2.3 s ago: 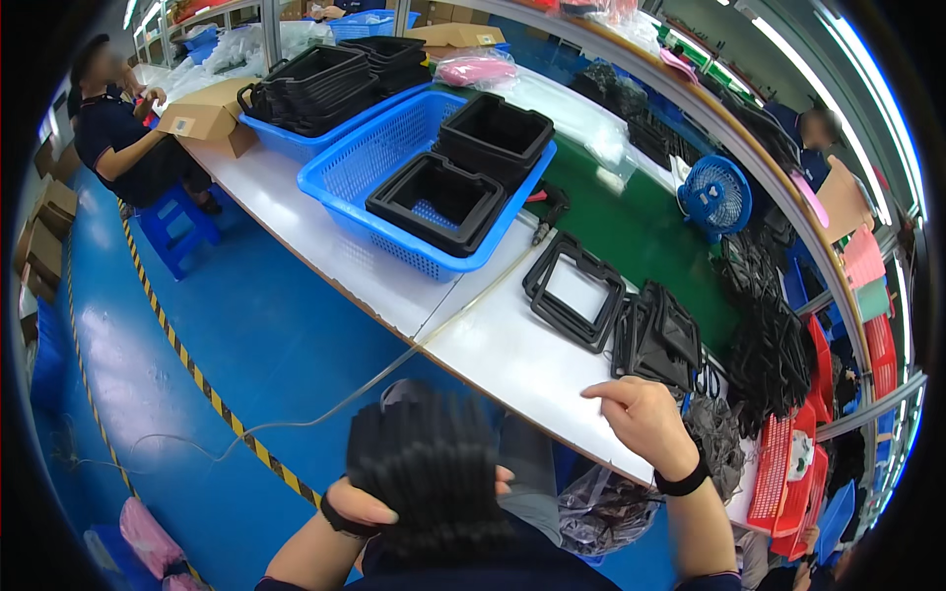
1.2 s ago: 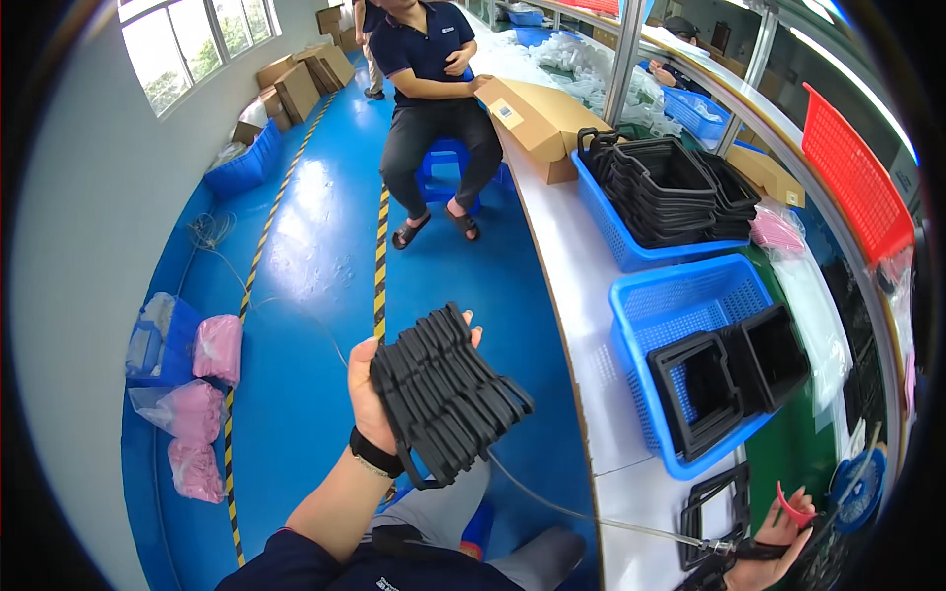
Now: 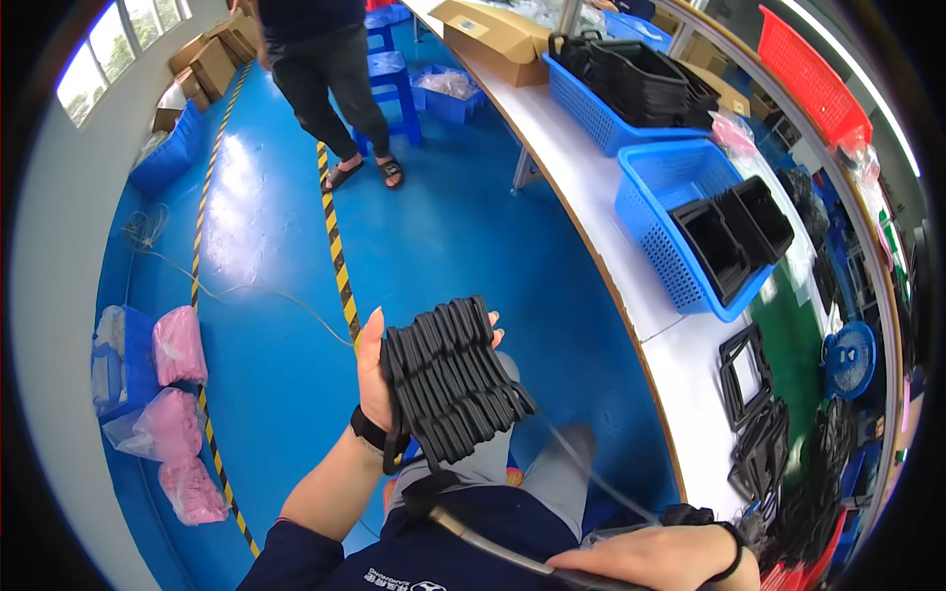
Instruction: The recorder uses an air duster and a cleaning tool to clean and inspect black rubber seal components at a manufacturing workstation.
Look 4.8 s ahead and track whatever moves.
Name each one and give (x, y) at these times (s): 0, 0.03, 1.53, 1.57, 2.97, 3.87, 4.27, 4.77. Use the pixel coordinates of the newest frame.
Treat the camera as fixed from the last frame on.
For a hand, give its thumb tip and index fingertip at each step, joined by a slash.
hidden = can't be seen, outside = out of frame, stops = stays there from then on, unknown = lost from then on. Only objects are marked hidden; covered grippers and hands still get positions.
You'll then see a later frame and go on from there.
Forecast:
stack of black rubber seals: (448, 381) (446, 380) (487, 441) (490, 441) (510, 354) (519, 359) (463, 350) (488, 369)
black air duster gun with red trigger: (584, 578) (617, 568) (640, 460) (651, 455) (692, 527) (690, 524) (685, 564) (667, 533)
left hand: (370, 307)/(470, 309) (375, 304)/(474, 308) (480, 510)/(520, 494) (480, 509)/(518, 492) (461, 268)/(527, 260) (523, 260)/(564, 231) (446, 241)/(498, 230) (453, 277)/(501, 239)
right hand: (616, 547)/(588, 502) (617, 568)/(582, 532) (635, 503)/(611, 464) (634, 498)/(616, 460) (652, 568)/(649, 496) (657, 574)/(655, 515) outside/(643, 578) (651, 561)/(651, 520)

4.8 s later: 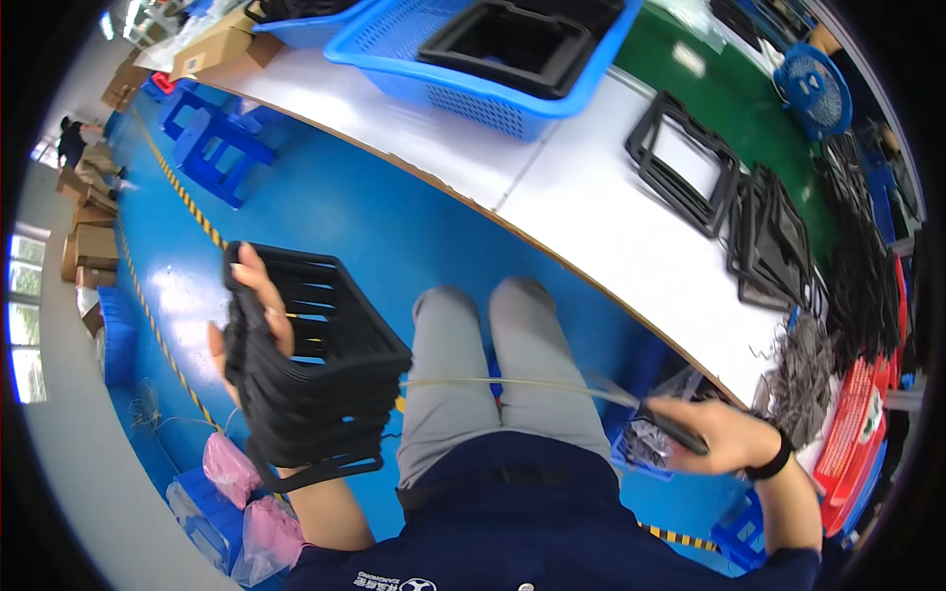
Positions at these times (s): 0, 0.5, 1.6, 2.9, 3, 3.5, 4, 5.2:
stack of black rubber seals: (310, 372) (259, 389) (353, 368) (403, 344) (405, 351) (421, 354) (406, 354) (405, 322)
black air duster gun with red trigger: (673, 428) (644, 390) (711, 98) (644, 63) stops
left hand: (208, 333)/(233, 255) (146, 357)/(152, 261) (260, 316)/(370, 262) (306, 272)/(418, 217) (306, 276)/(419, 219) (309, 272)/(423, 218) (287, 274)/(392, 216) (274, 237)/(385, 182)
right hand: (673, 464)/(651, 409) (645, 456)/(589, 392) (721, 55)/(713, 61) (585, 364)/(578, 358) (590, 378)/(588, 374) (579, 418)/(574, 412) (570, 430)/(555, 421) (516, 349)/(522, 313)

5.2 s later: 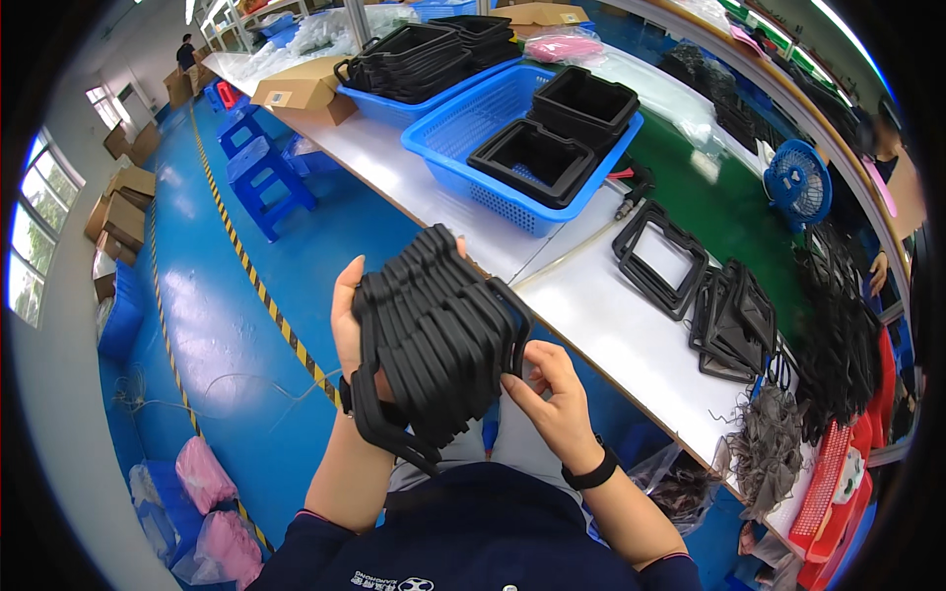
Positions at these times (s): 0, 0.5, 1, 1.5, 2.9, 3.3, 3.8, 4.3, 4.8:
stack of black rubber seals: (436, 343) (442, 349) (467, 409) (470, 390) (474, 390) (471, 402) (494, 410) (491, 412) (485, 419)
left hand: (364, 262)/(444, 248) (382, 273)/(470, 259) (429, 336)/(501, 347) (411, 304)/(506, 314) (423, 311)/(503, 318) (419, 397)/(489, 395) (421, 515)/(491, 493) (408, 508)/(472, 477) (362, 472)/(448, 401)
right hand: (508, 382)/(517, 357) (534, 396)/(527, 365) (554, 377)/(506, 381) (555, 383)/(523, 383) (592, 372)/(568, 375) (575, 363)/(476, 380) (599, 341)/(466, 344) (623, 331)/(481, 331) (595, 346)/(463, 350)

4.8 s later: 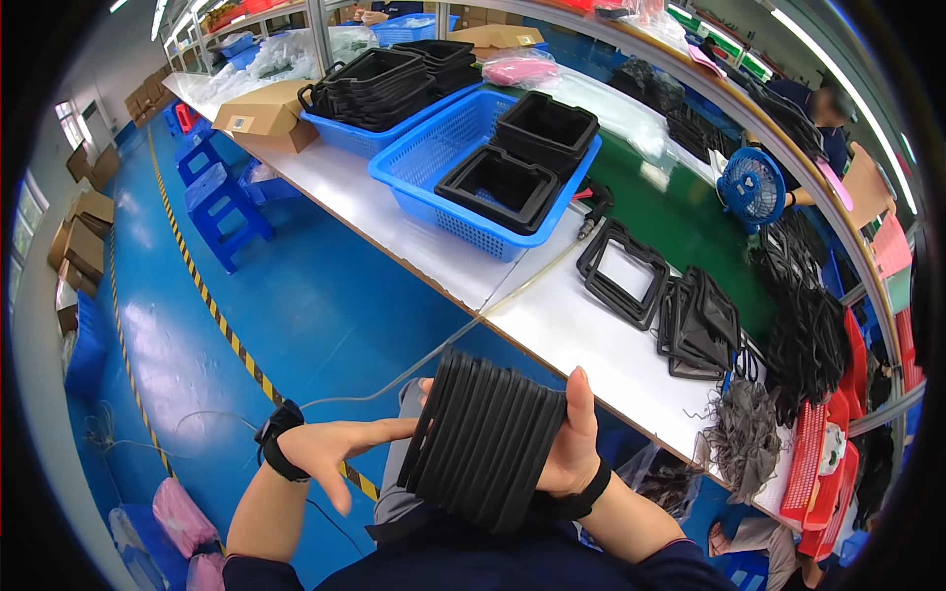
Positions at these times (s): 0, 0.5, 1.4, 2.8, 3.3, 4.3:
stack of black rubber seals: (483, 440) (451, 456) (440, 412) (429, 428) stops
left hand: (367, 505)/(438, 426) (347, 406)/(482, 392) (310, 389)/(467, 346) (297, 393)/(440, 345) unknown
right hand: (582, 362)/(454, 376) (499, 425)/(424, 441) (503, 427)/(492, 441) (497, 437)/(506, 420) stops

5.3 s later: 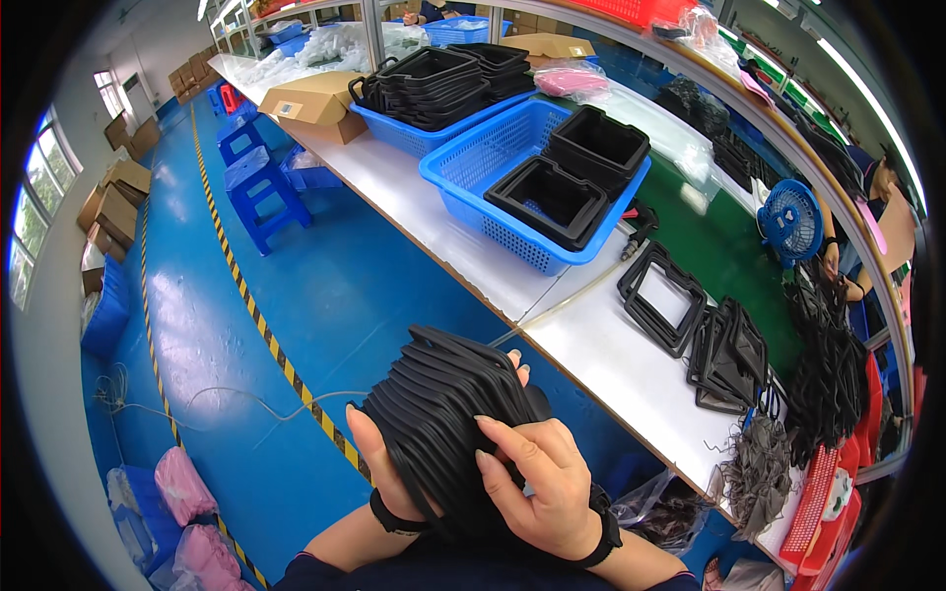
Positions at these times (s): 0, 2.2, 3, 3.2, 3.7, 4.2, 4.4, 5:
stack of black rubber seals: (448, 428) (427, 409) (434, 421) (435, 421) (432, 423) (429, 434) stops
right hand: (485, 456)/(487, 422) (491, 377)/(484, 369) (451, 384)/(450, 385) (460, 379)/(449, 384) (473, 400)/(464, 405) (482, 408)/(471, 413) (479, 400)/(468, 406) (554, 456)/(568, 449)

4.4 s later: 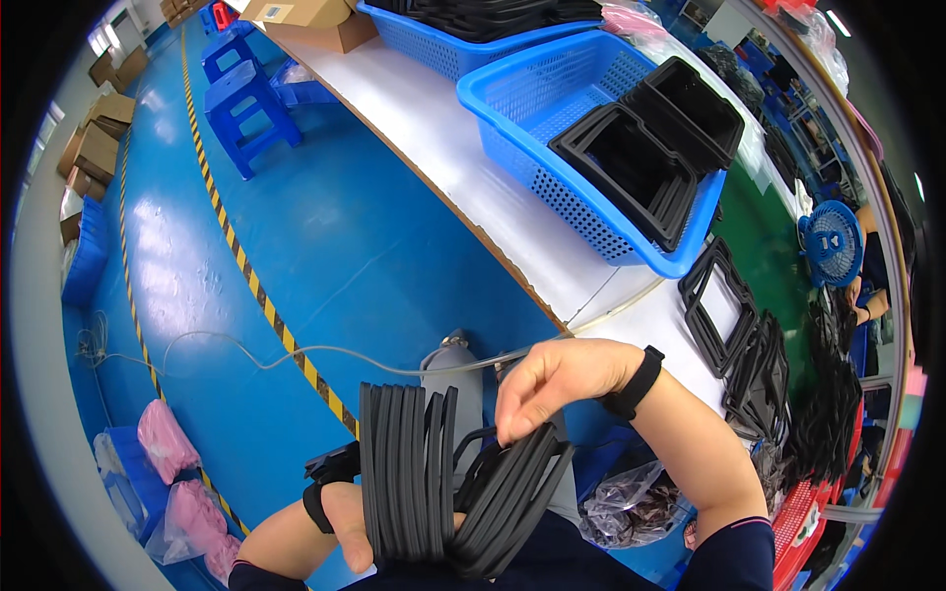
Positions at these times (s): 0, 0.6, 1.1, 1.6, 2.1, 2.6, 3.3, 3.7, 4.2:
stack of black rubber seals: (451, 480) (441, 470) (447, 472) (448, 463) (450, 476) (452, 476) (466, 470) (438, 449) (467, 437)
left hand: (342, 555)/(461, 531) (352, 554)/(456, 516) outside outside/(471, 585) outside/(469, 569) outside/(469, 561) outside/(479, 549) (329, 542)/(446, 487) (360, 551)/(466, 496)
right hand: (519, 441)/(502, 442) (562, 447)/(576, 438) (545, 402)/(521, 377) (508, 423)/(484, 416) (499, 435)/(487, 430) (507, 418)/(497, 417) (510, 384)/(498, 383) (725, 245)/(717, 254) (506, 351)/(488, 348)

